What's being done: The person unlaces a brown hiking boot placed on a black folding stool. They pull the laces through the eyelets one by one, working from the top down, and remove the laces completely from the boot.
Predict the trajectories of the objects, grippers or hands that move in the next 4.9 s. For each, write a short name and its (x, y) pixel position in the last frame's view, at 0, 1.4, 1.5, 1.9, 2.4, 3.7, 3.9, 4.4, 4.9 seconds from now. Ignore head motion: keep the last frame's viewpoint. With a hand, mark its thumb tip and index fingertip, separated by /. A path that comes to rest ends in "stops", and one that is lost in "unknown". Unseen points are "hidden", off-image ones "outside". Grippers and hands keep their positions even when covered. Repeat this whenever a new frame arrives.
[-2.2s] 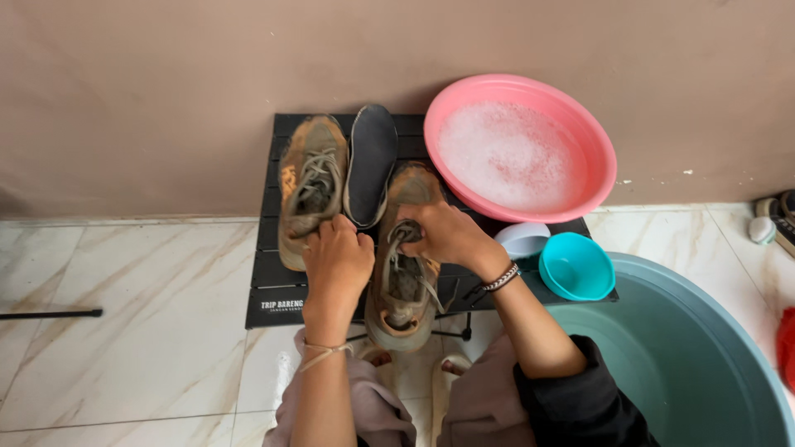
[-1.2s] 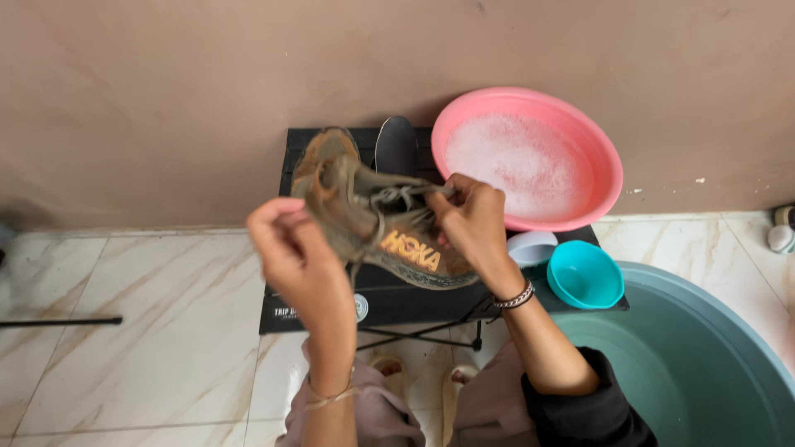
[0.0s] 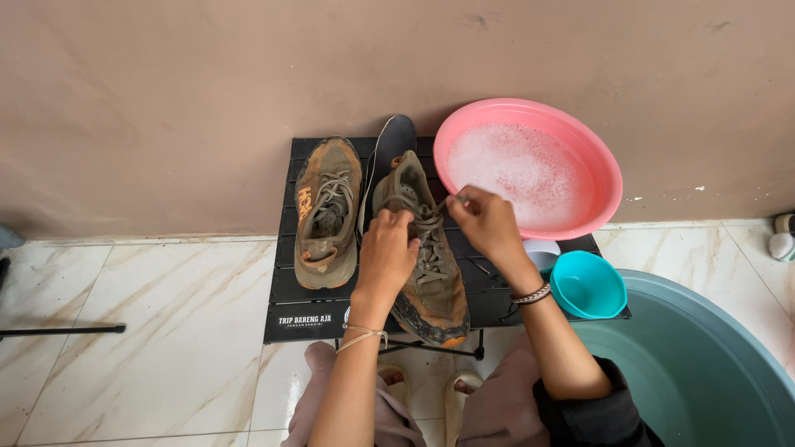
left hand: (416, 241)/(410, 222) (423, 219)/(416, 216) (419, 215)/(412, 215) (418, 217)/(418, 214) (417, 224)/(413, 215) (436, 202)/(433, 192) (434, 200)/(430, 186) (419, 204)/(412, 217) (376, 198)/(380, 177)
right hand: (451, 202)/(452, 207) (433, 206)/(429, 191) (430, 214)/(426, 196) (432, 213)/(435, 209) (442, 206)/(438, 198) (427, 211)/(432, 201) (452, 186)/(447, 192) (461, 195)/(451, 169) (448, 221)/(453, 212)

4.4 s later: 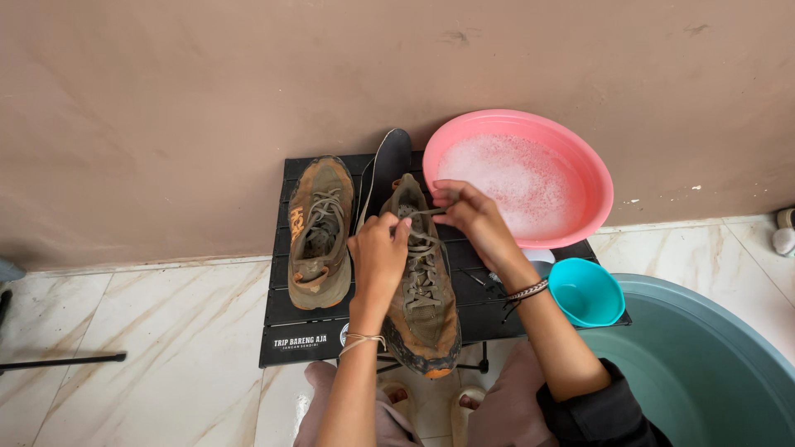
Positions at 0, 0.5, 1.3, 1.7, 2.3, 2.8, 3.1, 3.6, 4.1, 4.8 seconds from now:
olive-grey shoelace: (421, 255) (417, 248) (423, 261) (423, 268) (421, 255) (423, 280) (422, 280) (427, 274) (429, 263) (429, 266)
left hand: (406, 220)/(401, 233) (363, 217)/(366, 195) (418, 246)/(423, 244) (420, 251)/(416, 254) (399, 249)/(391, 243) (406, 248)/(416, 238) (413, 249)/(416, 243) (412, 236)/(417, 242) (408, 230)/(406, 238) (402, 248)/(402, 243)
right hand: (447, 210)/(436, 184) (437, 235)/(441, 226) (449, 224)/(455, 212) (431, 245)/(426, 236) (449, 230)/(444, 223) (420, 257)/(414, 251) (426, 259)/(428, 251) (435, 252)/(441, 252) (442, 240)/(439, 237) (440, 242)/(438, 239)

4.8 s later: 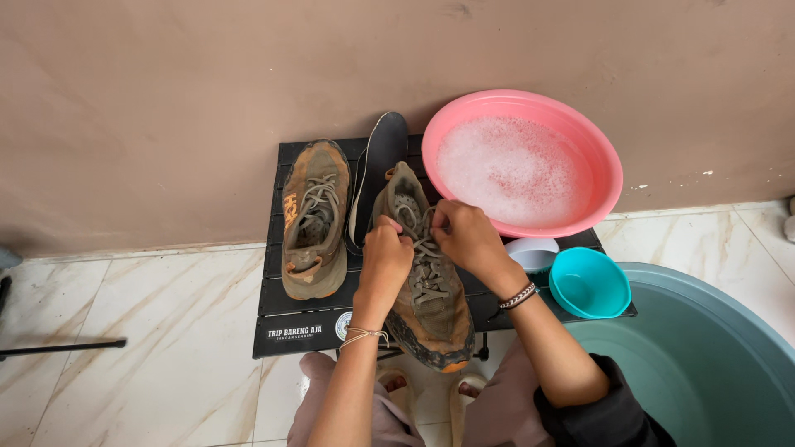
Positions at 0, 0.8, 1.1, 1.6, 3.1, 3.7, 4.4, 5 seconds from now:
left hand: (398, 237)/(398, 232) (401, 239)/(404, 244) (395, 244)/(403, 238) (399, 245)/(407, 234) (412, 246)/(401, 236) (396, 259)/(401, 231) (426, 230)/(425, 237) (434, 229)/(429, 240)
right hand: (438, 231)/(436, 228) (447, 241)/(443, 230) (455, 245)/(443, 237) (451, 238)/(437, 228) (453, 251)/(438, 226) (454, 238)/(442, 222) (444, 237)/(442, 245) (440, 242)/(442, 241)

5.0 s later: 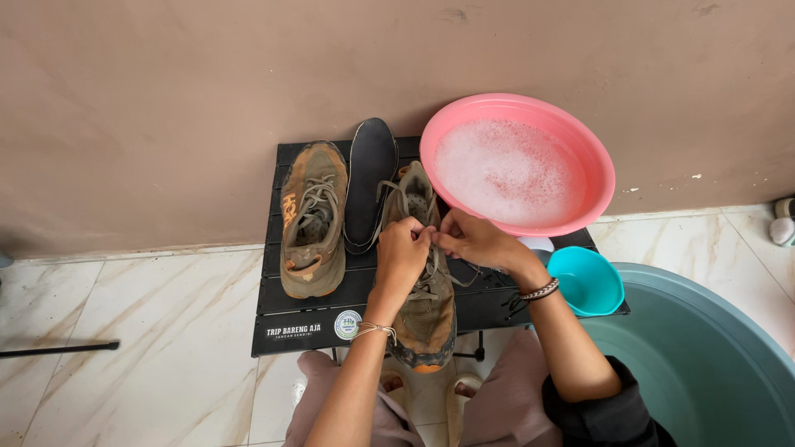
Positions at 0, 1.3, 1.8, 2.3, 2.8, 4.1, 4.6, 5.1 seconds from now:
olive-grey shoelace: (432, 263) (435, 262) (425, 263) (420, 261) (411, 255) (410, 268) (409, 268) (410, 275)
left hand: (433, 227)/(427, 238) (423, 226)/(418, 236) (424, 228)/(420, 237) (424, 224)/(420, 233) (403, 230)/(397, 233) (401, 268)/(402, 269) (394, 226)/(396, 241) (398, 245)/(403, 256)
right hand: (438, 240)/(440, 239) (446, 241)/(452, 245) (430, 235)/(432, 239) (448, 236)/(452, 246) (432, 224)/(423, 211) (409, 233)/(418, 230) (409, 233)/(416, 230) (415, 229)/(424, 233)

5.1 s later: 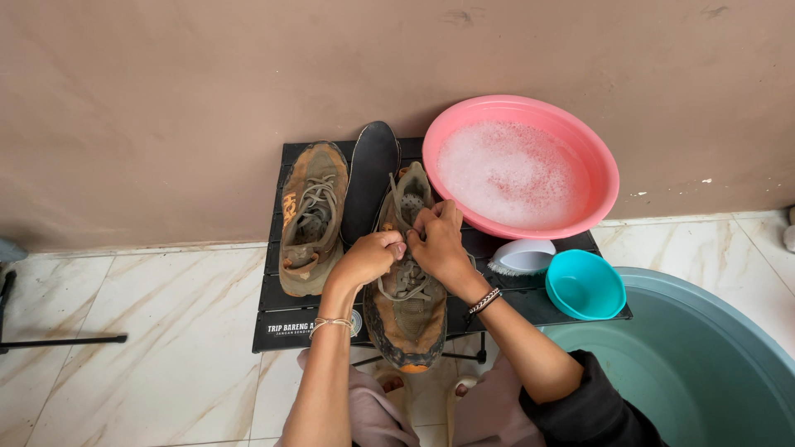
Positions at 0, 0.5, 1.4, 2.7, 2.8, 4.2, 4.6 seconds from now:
left hand: (397, 246)/(402, 257) (396, 242)/(400, 252) (388, 242)/(391, 234) (392, 237)/(393, 240) (393, 233)/(394, 236) (393, 243)/(397, 231) (393, 229)/(393, 233)
right hand: (413, 230)/(422, 234) (409, 232)/(419, 235) (407, 238)/(417, 239) (408, 231)/(407, 231) (407, 233)/(406, 232) (408, 230)/(413, 228) (408, 230)/(413, 234)

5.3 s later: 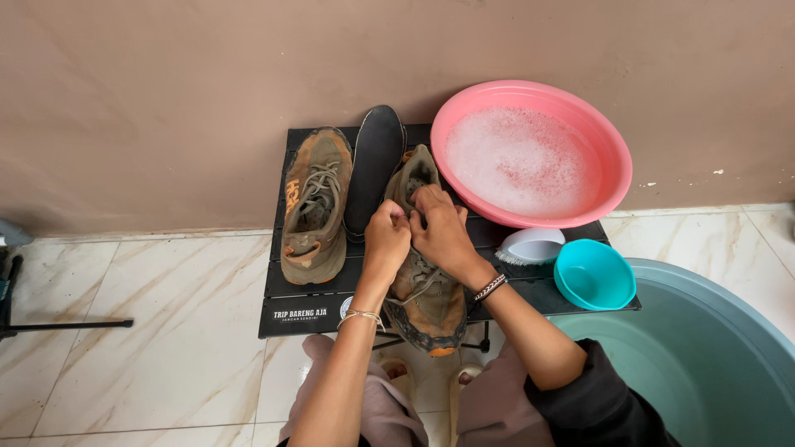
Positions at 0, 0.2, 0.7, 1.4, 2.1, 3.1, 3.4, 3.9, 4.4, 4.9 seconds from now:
left hand: (400, 219)/(405, 221) (402, 220)/(410, 222) (402, 233)/(407, 234) (406, 216)/(406, 223) (395, 224)/(399, 220) (401, 220)/(409, 225) (400, 219)/(403, 217) (397, 219)/(402, 217) (398, 223)/(401, 218) (380, 214)/(384, 206)

